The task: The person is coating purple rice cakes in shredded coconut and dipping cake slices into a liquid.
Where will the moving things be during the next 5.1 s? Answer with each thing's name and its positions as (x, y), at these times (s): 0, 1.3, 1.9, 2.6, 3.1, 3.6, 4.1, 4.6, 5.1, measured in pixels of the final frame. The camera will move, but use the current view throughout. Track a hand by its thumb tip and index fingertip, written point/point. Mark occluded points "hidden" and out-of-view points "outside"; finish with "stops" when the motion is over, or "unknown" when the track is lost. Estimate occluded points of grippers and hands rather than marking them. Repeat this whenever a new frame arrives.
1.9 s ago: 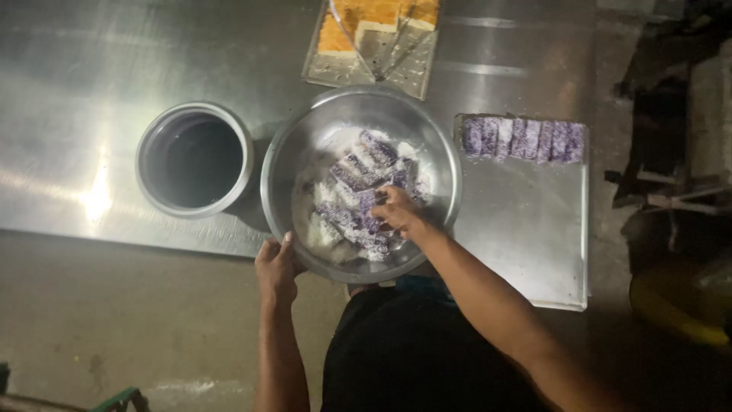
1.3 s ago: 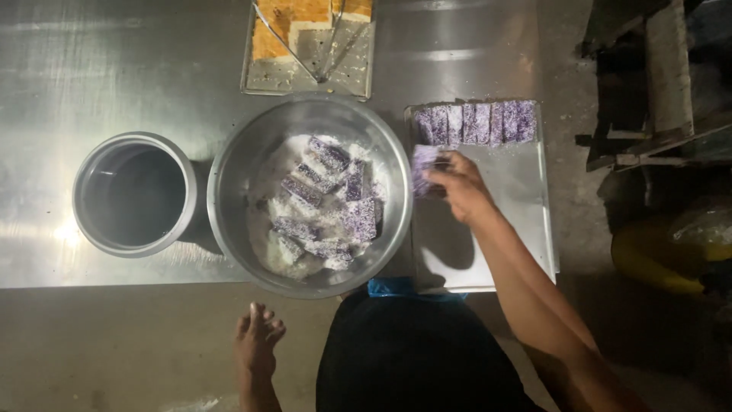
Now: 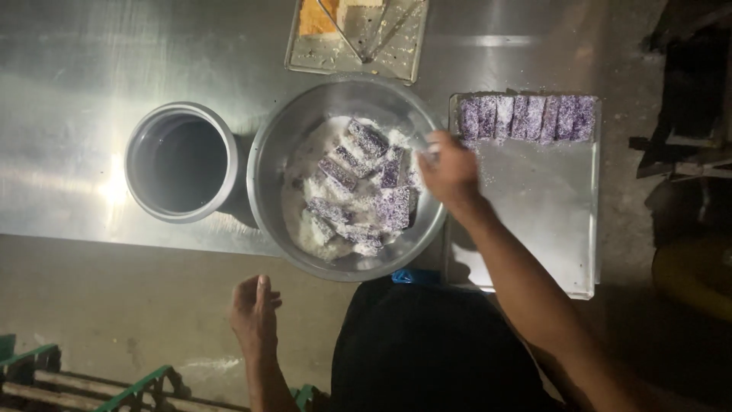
purple coconut-coated rice cake: (391, 168) (369, 180) (380, 171) (485, 154) (481, 157) stops
purple coconut-coated rice cake: (396, 208) (396, 208) (396, 208) (396, 208) (396, 208) (372, 204) (364, 195) (476, 153) (507, 156)
left hand: (262, 278)/(262, 279) (270, 255)/(273, 258) (283, 253)/(283, 256) (331, 249)/(328, 251) (322, 246)/(319, 247) (301, 247)/(300, 245) (308, 245)/(306, 243) (350, 235)/(344, 234) (399, 235)/(392, 233)
right hand: (415, 152)/(426, 135) (391, 189)/(381, 175) (386, 185)/(380, 164) (475, 166)/(497, 153) (451, 153)/(459, 143) (380, 216)/(377, 186) (366, 210)/(373, 179) (468, 161)/(491, 136) (495, 168)/(520, 149)

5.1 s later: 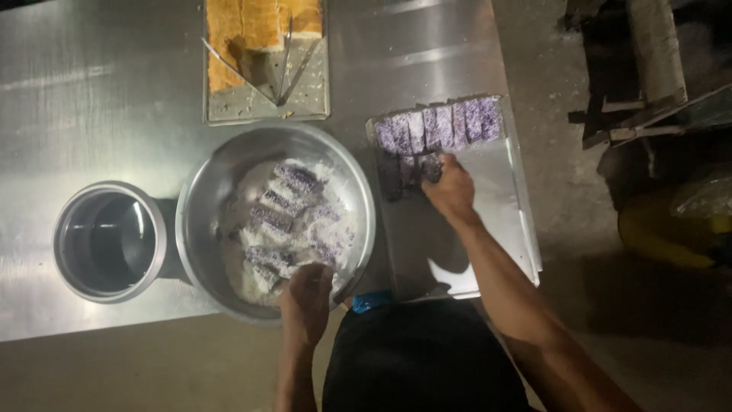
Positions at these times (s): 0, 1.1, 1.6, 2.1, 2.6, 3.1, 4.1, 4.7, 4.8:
purple coconut-coated rice cake: (431, 167) (410, 178) stops
purple coconut-coated rice cake: (299, 179) (294, 176) (313, 211) (316, 204) (384, 166) (432, 160) (422, 178) stops
purple coconut-coated rice cake: (281, 203) (281, 203) (281, 203) (281, 203) (281, 203) (281, 203) (282, 206) (299, 206) (293, 204)
left hand: (327, 271)/(323, 268) (263, 315)/(264, 313) (237, 302)/(238, 300) (239, 295)/(245, 292) (265, 289)/(268, 286) (286, 294)/(287, 291) (244, 294)/(242, 287) stops
right hand: (423, 180)/(443, 158) (295, 186)/(295, 163) (309, 230)/(319, 207) (313, 220)/(320, 189) (375, 182)/(386, 162) (426, 171)/(443, 155) (301, 216)/(286, 182) (302, 206)/(318, 188) (292, 214)/(309, 191)

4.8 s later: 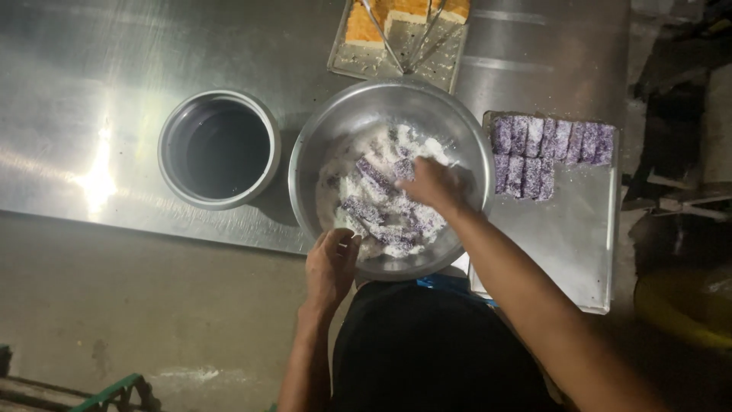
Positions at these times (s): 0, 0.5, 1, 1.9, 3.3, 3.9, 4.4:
purple coconut-coated rice cake: (404, 173) (404, 176) (541, 170) (568, 183) stops
purple coconut-coated rice cake: (374, 176) (374, 176) (374, 176) (374, 176) (403, 174) (596, 178) (583, 185)
left hand: (357, 239)/(351, 234) (370, 240)/(364, 238) (411, 244)/(403, 241) (395, 247)/(390, 245) (359, 249)/(354, 245) (396, 250)/(390, 244) (380, 258)/(375, 253)
right hand: (397, 183)/(416, 167) (398, 188)/(410, 171) (536, 174)/(544, 163) (508, 161)/(523, 146) (400, 188)/(406, 174) (573, 184)/(580, 182) (577, 181)/(582, 176)

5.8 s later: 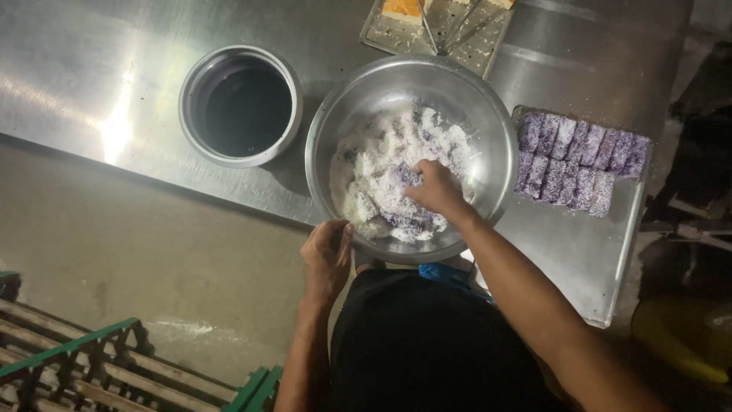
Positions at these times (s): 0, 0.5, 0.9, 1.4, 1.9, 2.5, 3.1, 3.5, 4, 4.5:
purple coconut-coated rice cake: (408, 177) (469, 161) (607, 181) (590, 185) (610, 190) stops
purple coconut-coated rice cake: (404, 220) (404, 220) (404, 220) (404, 220) (404, 220) (403, 220) (537, 166) (617, 189) (612, 186) (611, 188)
left hand: (350, 226)/(344, 223) (372, 219)/(368, 215) (402, 221)/(395, 216) (408, 225)/(402, 220) (388, 223)/(382, 220) (355, 224)/(350, 222) (384, 221)/(377, 217) (416, 223)/(408, 221) (423, 227)/(414, 223) (422, 226)/(413, 222)
right hand: (406, 194)/(416, 174) (467, 166)/(462, 158) (590, 185)/(597, 189) (587, 187)/(594, 182) (509, 163)/(511, 146) (405, 225)/(407, 211) (541, 175)/(541, 165) (614, 195)/(621, 191) (607, 191)/(616, 183) (615, 195)/(616, 187)

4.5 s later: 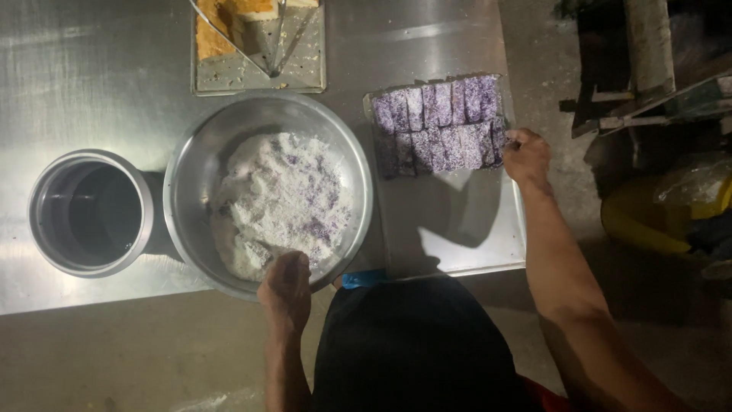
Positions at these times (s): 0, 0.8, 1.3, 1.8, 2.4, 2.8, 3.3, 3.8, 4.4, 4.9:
purple coconut-coated rice cake: (257, 252) (257, 252) (253, 248) (275, 229) (288, 221) (285, 219) (372, 105) (387, 100) (374, 119) (374, 119)
left hand: (304, 259)/(299, 255) (235, 276)/(229, 272) (213, 294)/(212, 293) (201, 296)/(201, 295) (201, 287)/(202, 284) (210, 283)/(213, 281) (212, 285)/(218, 285) (210, 287)/(215, 286) (210, 289)/(213, 288) (188, 311)/(192, 310)
right hand: (511, 143)/(510, 134) (295, 215)/(287, 197) (249, 244)/(255, 224) (278, 241)/(272, 220) (294, 226)/(289, 213) (292, 229)/(286, 214) (364, 114)/(371, 106) (382, 116)/(397, 105) (311, 136)/(315, 122) (249, 234)/(233, 199)

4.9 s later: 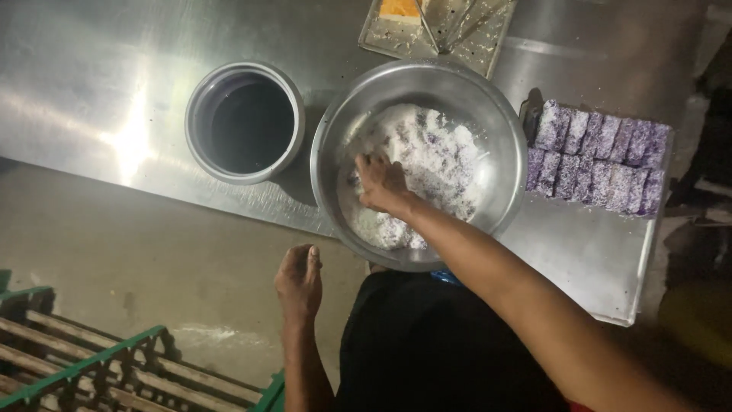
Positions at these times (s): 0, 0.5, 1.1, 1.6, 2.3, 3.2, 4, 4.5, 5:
purple coconut-coated rice cake: (364, 177) (374, 185) (401, 188) (398, 207) (424, 194) (553, 107) (564, 118) stops
purple coconut-coated rice cake: hidden hidden hidden hidden hidden hidden (365, 182) (406, 174) (435, 153)
left hand: (313, 249)/(311, 249) (324, 242)/(322, 241) (318, 240)/(318, 240) (320, 233)/(318, 232) (324, 232)/(323, 231) (342, 261)/(337, 267) (286, 235)/(288, 236) (295, 225)/(294, 225) (311, 218)/(311, 218)
right hand: (366, 195)/(362, 158) (379, 201)/(375, 170) (416, 182)/(402, 166) (408, 215)/(408, 194) (423, 206)/(421, 191) (545, 112)/(558, 110) (366, 201)/(369, 181) (410, 188)/(413, 160) (431, 174)/(438, 153)

